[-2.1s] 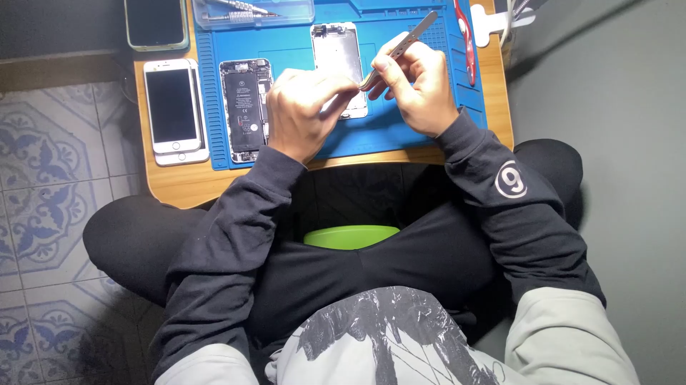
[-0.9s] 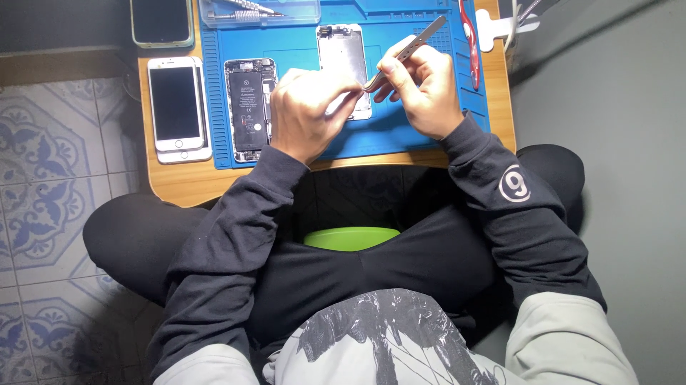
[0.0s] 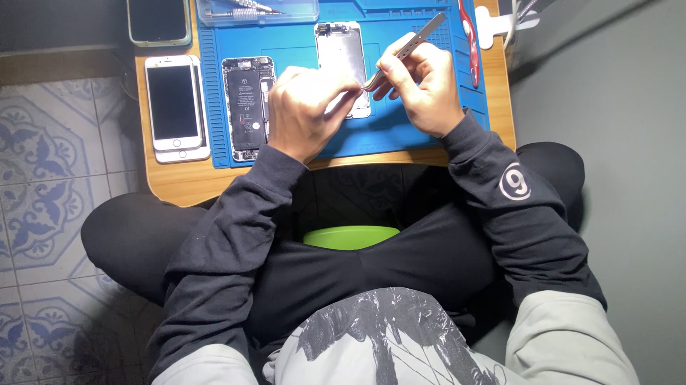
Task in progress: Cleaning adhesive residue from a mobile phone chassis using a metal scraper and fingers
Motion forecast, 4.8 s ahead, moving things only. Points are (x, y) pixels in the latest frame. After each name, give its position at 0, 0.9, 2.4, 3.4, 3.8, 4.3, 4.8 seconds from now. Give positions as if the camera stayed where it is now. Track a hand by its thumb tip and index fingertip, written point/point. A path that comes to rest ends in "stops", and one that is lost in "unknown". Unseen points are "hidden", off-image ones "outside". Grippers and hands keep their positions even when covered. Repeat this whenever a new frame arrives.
metal tweezers: (406, 50) (405, 52) outside outside outside (464, 9) (452, 36)
left hand: (357, 86)/(353, 87) (359, 88)/(353, 87) (352, 109)/(342, 104) stops
right hand: (383, 59)/(383, 68) (380, 62)/(381, 71) outside outside/(453, 13) outside (461, 11)/(450, 5) (447, 49)/(446, 21)

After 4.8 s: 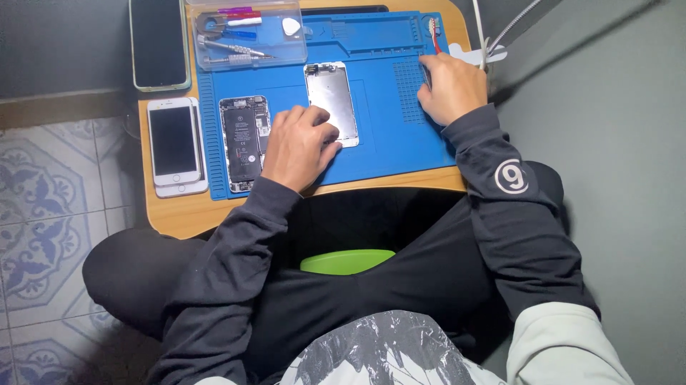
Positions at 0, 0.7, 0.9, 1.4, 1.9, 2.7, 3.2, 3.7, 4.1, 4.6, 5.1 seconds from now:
blue-handled screwdriver: (235, 34) (235, 34) (235, 34) (235, 34) (264, 25) (367, 95) (352, 118) (350, 120) (348, 123) (345, 124) (342, 124)
right hand: (425, 82)/(422, 58) (424, 84)/(423, 59) (412, 66)/(417, 42) (262, 30)/(266, 32) (283, 32)/(288, 26) (366, 105)/(369, 85) (347, 130)/(360, 104) (346, 131)/(357, 107) (344, 134)/(353, 113) (343, 123)/(350, 120) (341, 126)/(344, 121)

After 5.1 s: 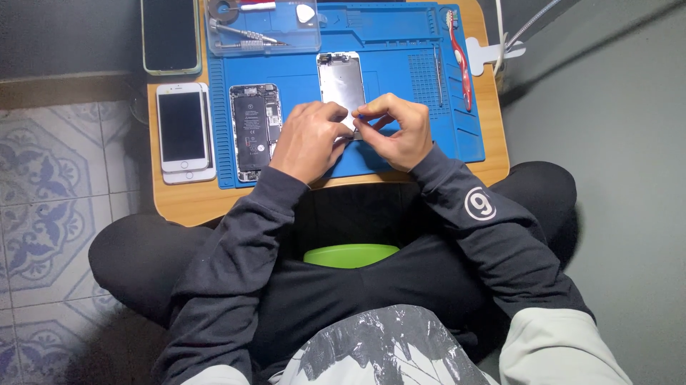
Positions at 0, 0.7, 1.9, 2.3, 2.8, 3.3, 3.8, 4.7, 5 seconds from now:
left hand: (346, 142)/(347, 136) (346, 142)/(346, 136) (343, 142)/(345, 136) (344, 142)/(345, 134) (344, 143)/(345, 134) (344, 141)/(347, 127) (343, 139)/(349, 122) (343, 141)/(346, 133) (345, 140)/(345, 133)
right hand: (354, 119)/(358, 115) (357, 115)/(357, 113) (356, 119)/(350, 111) (357, 117)/(350, 109) (357, 117)/(349, 110) (359, 115)/(352, 105) stops

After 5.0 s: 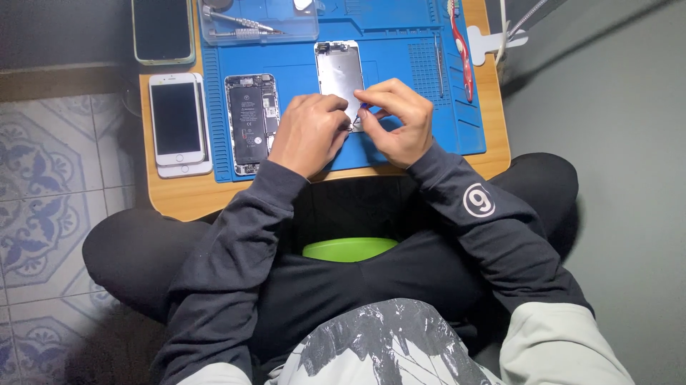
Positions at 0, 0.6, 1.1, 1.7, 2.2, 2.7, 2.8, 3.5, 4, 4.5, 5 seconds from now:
metal tweezers: (439, 66) (439, 66) (439, 66) (439, 66) (439, 66) (439, 66) (439, 66) (439, 66) (439, 66) (439, 66) (417, 76)
blue-handled screwdriver: (361, 109) (362, 105) (358, 109) (373, 100) (381, 94) (390, 79) (385, 81) (286, 8) (238, 4) stops
left hand: (343, 132)/(344, 125) (344, 131)/(344, 125) (343, 130)/(343, 126) (347, 126)/(347, 124) (356, 122)/(359, 123) (351, 113)/(354, 116) (353, 114)/(355, 118) (354, 103)/(359, 99) (360, 99)/(354, 99) (361, 106)/(350, 111) (354, 100)/(342, 108)
right hand: (358, 107)/(353, 93) (358, 107)/(354, 81) (355, 115)/(350, 85) (362, 107)/(376, 66) (364, 100)/(385, 64) (396, 75)/(405, 70) (389, 77)/(400, 76) (302, 16)/(298, 3) (255, 9)/(250, 1) (337, 13)/(339, 10) (438, 55)/(434, 51)

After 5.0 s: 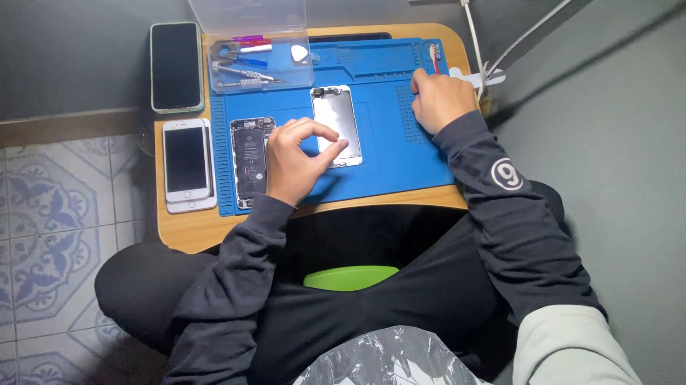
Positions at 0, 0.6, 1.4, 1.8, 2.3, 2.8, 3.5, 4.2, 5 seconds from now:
metal tweezers: (400, 113) (375, 128) (385, 113) (381, 115) (378, 116) (381, 114) (436, 50) stops
left hand: (345, 139)/(334, 146) (345, 142)/(343, 144) (345, 143)/(344, 144) (344, 144)/(345, 145) (344, 146)/(345, 147) (345, 147)/(345, 142) (341, 164)/(333, 157) stops
right hand: (424, 94)/(420, 91) (377, 121)/(376, 108) (369, 117)/(366, 124) (362, 121)/(359, 125) (359, 120)/(358, 125) (360, 118)/(359, 124) (422, 59)/(430, 65) stops

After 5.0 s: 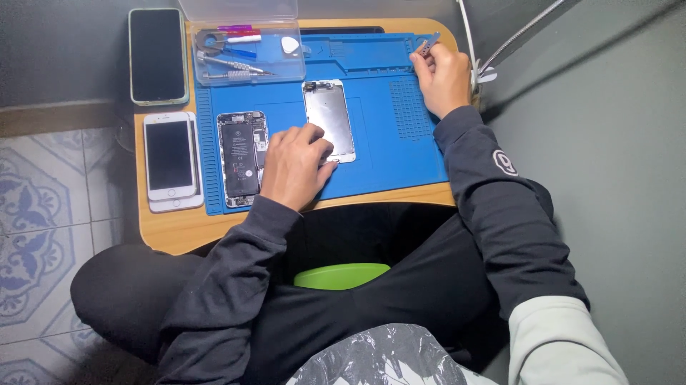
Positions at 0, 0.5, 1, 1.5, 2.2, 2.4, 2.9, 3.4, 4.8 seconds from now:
metal tweezers: (427, 47) (427, 47) (427, 47) (437, 54) (414, 90) (412, 89) (411, 96) stops
blue-handled screwdriver: (236, 51) (236, 51) (236, 51) (236, 51) (236, 51) (236, 51) (236, 51) (236, 51) (371, 126)
left hand: (334, 162)/(326, 152) (334, 162)/(327, 152) (334, 161)/(326, 151) (333, 160)/(326, 151) (332, 162)/(326, 158) (332, 162)/(328, 159) (333, 158)/(341, 157) (330, 157)/(333, 163) (331, 157)/(326, 156)
right hand: (413, 53)/(419, 60) (413, 53)/(419, 61) (411, 54)/(419, 63) (425, 55)/(425, 55) (418, 102)/(411, 90) (417, 101)/(411, 91) (406, 93)/(409, 66) (270, 61)/(269, 62) (373, 123)/(378, 113)

